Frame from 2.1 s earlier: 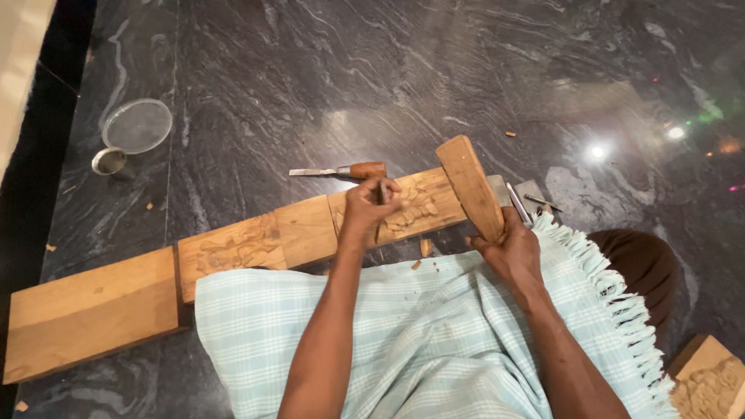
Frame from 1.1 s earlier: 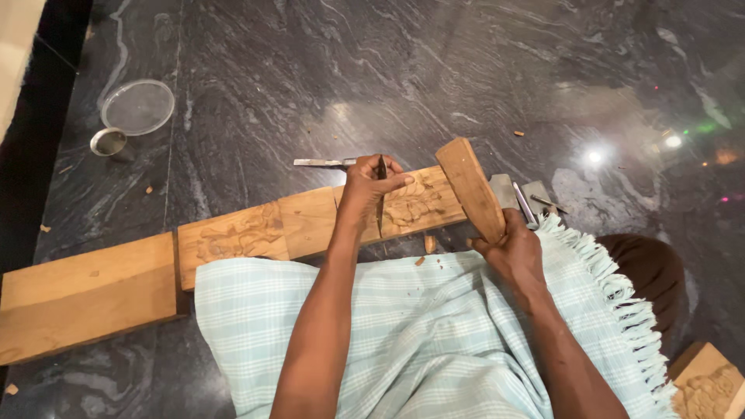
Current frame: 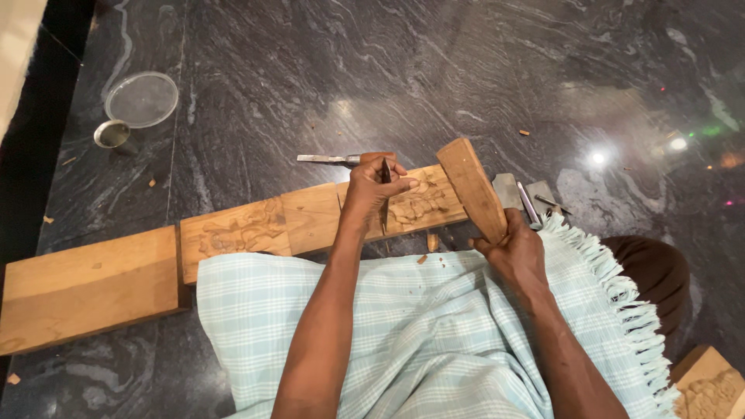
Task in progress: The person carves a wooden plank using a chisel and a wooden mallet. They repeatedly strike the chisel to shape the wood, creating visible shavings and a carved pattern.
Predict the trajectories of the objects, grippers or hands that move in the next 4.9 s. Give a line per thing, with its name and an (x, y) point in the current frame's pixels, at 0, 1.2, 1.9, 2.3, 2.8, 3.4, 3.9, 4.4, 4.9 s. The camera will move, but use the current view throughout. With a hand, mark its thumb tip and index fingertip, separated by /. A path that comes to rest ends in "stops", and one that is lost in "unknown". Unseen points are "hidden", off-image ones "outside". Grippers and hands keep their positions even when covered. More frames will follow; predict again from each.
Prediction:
wooden mallet: (473, 192) (681, 100) (653, 88) (423, 191) (472, 189) (631, 108) (423, 196) (429, 211) (515, 181)
flat metal chisel blade: (384, 186) (391, 192) (384, 192) (378, 194) (381, 186) (387, 196) (387, 207) (331, 197) (324, 192)
left hand: (414, 181)/(401, 175) (414, 199)/(406, 189) (407, 200)/(400, 190) (394, 193)/(386, 189) (406, 188)/(395, 180) (413, 204)/(404, 193) (401, 208)/(396, 202) (320, 162)/(314, 169) (323, 160)/(321, 161)
right hand: (472, 242)/(491, 221) (569, 135)/(640, 115) (510, 142)/(538, 137) (457, 234)/(471, 210) (466, 240)/(489, 217) (525, 188)/(579, 167) (447, 241)/(463, 218) (442, 259)/(461, 226) (496, 230)/(524, 214)

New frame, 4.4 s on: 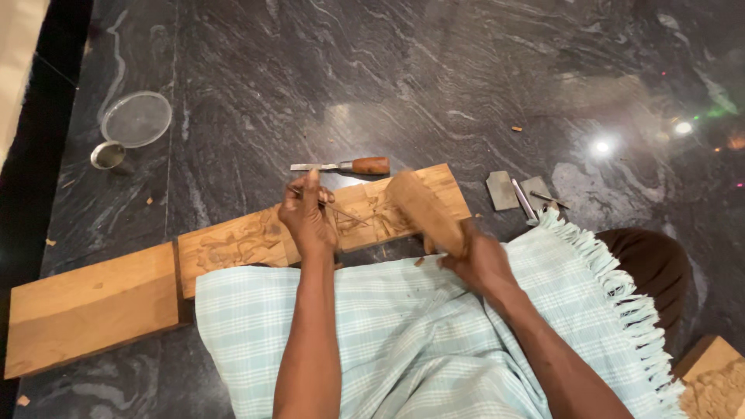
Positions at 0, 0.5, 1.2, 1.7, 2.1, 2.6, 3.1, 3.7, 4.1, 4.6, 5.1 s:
wooden mallet: (427, 214) (512, 180) (493, 172) (494, 172) (577, 159) (617, 151) (565, 190) (656, 170) (651, 180) (551, 199) (477, 217)
flat metal chisel blade: (328, 206) (321, 201) (421, 264) (415, 253) (438, 224) (429, 224) (429, 224) (427, 224) (433, 220) (432, 221) (412, 216)
left hand: (315, 173)/(310, 180) (318, 170)/(316, 171) (452, 252)/(452, 231) (453, 241)/(453, 215) (485, 217)/(476, 185) (470, 216)/(465, 185) (474, 205)/(465, 198) (468, 211)/(461, 194) (471, 209)/(461, 199) (463, 216)/(459, 203) (453, 206)/(449, 197)
right hand: (443, 262)/(460, 227) (495, 230)/(522, 213) (473, 220)/(488, 206) (475, 219)/(492, 208) (530, 209)/(552, 201) (560, 198)/(579, 199) (534, 227)/(568, 198) (585, 217)/(658, 180) (571, 230)/(621, 204) (542, 236)/(551, 220) (485, 260)/(506, 211)

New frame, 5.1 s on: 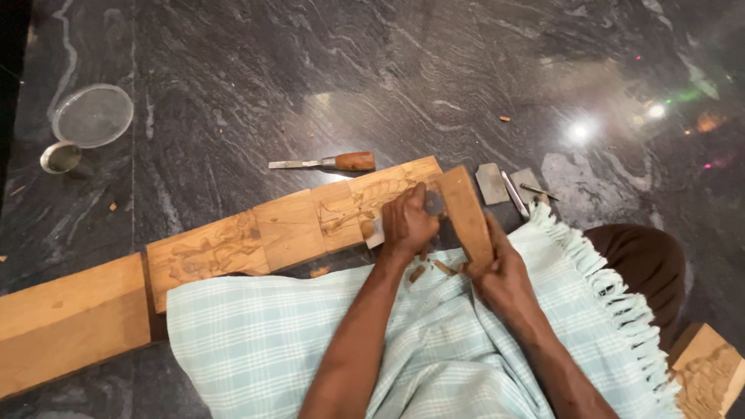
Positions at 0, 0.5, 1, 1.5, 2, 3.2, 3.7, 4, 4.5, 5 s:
wooden mallet: (467, 219) (563, 185) (533, 192) (563, 185) (548, 186) (556, 167) (650, 145) (516, 172) (627, 129) (655, 151)
flat metal chisel blade: (399, 219) (422, 222) (414, 220) (424, 226) (412, 221) (408, 215) (411, 214) (409, 212) stops
left hand: (442, 207)/(437, 198) (463, 214)/(461, 188) (403, 164)/(415, 164) (462, 228)/(461, 191) (451, 207)/(441, 202) (438, 206)/(431, 195) (435, 202)/(432, 189) (432, 202)/(430, 189) (430, 202)/(427, 183) (430, 194)/(425, 187)
right hand: (476, 263)/(496, 212) (525, 226)/(554, 193) (505, 233)/(530, 195) (524, 222)/(543, 210) (515, 220)/(533, 206) (519, 229)/(568, 186) (539, 207)/(588, 176) (502, 224)/(538, 179) (549, 195)/(606, 168) (564, 186)/(602, 168)

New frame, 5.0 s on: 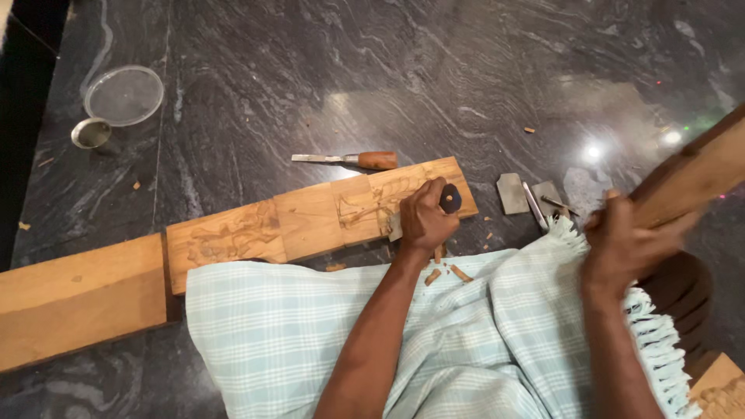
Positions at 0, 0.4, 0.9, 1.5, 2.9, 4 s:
wooden mallet: (689, 175) (682, 166) (484, 196) (463, 198) (486, 197) (420, 207)
flat metal chisel blade: (424, 213) (421, 214) (421, 213) (421, 211) (389, 196) (381, 213)
left hand: (451, 198)/(447, 190) (449, 201)/(446, 186) (448, 201)/(445, 184) (440, 203)/(435, 192) (417, 201)/(411, 186) (401, 224)/(398, 211)
right hand: (592, 202)/(631, 187) (571, 203)/(621, 189) (500, 241)/(547, 202) (480, 255)/(502, 202) (470, 254)/(489, 210) (454, 253)/(465, 220)

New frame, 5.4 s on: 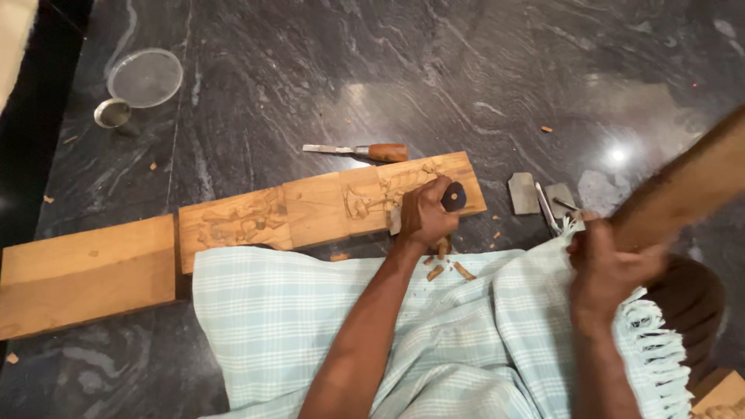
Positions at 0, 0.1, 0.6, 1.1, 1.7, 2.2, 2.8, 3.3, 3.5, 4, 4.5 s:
wooden mallet: (681, 184) (522, 186) (488, 194) (516, 187) (543, 182) (550, 174) (607, 160) (479, 185) (619, 130) (609, 150) (475, 178)
flat metal chisel blade: (427, 208) (427, 207) (417, 194) (354, 167) (434, 202) (429, 192) (427, 199) (422, 195) (423, 198) (426, 200) (426, 192)
left hand: (458, 197)/(452, 190) (456, 196)/(450, 188) (421, 188)/(419, 177) (366, 148)/(368, 151) (467, 198)/(461, 165) (451, 184)/(450, 156) (451, 190)/(451, 169) (447, 186)/(445, 172) (445, 189)/(445, 172) (452, 192)/(452, 165) (446, 187)/(447, 164)
right hand: (575, 225)/(611, 210) (517, 238)/(539, 215) (484, 247)/(504, 229) (492, 236)/(504, 227) (506, 234)/(520, 226) (511, 228)/(531, 217) (526, 223)/(550, 211) (495, 230)/(511, 217) (538, 193)/(568, 176) (536, 199)/(567, 194) (496, 226)/(518, 202)

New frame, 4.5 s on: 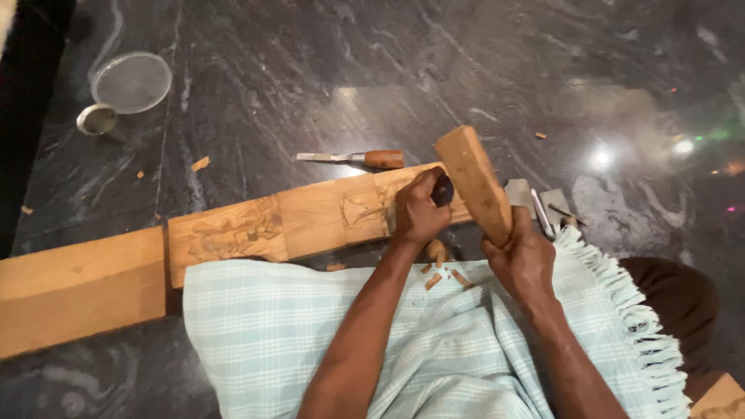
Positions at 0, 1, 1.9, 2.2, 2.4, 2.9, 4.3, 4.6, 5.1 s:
wooden mallet: (475, 186) (561, 170) (546, 173) (542, 177) (539, 177) (527, 178) (476, 155) (465, 161) (605, 160)
flat metal chisel blade: (426, 200) (427, 205) (462, 198) (423, 200) (420, 201) (414, 199) (307, 184) (326, 189) (439, 208)
left hand: (446, 196)/(448, 172) (444, 199)/(445, 180) (468, 192)/(466, 172) (439, 193)/(432, 167) (435, 193)/(430, 169) (432, 189)/(425, 166) (293, 157)/(296, 145) (322, 152)/(321, 141) (469, 201)/(464, 182)
right hand: (496, 235)/(518, 211) (503, 231)/(527, 216) (503, 226)/(521, 220) (502, 229)/(519, 223) (501, 230)/(518, 225) (496, 233)/(511, 229) (466, 200)/(490, 186) (465, 205)/(484, 190) (562, 208)/(578, 209)

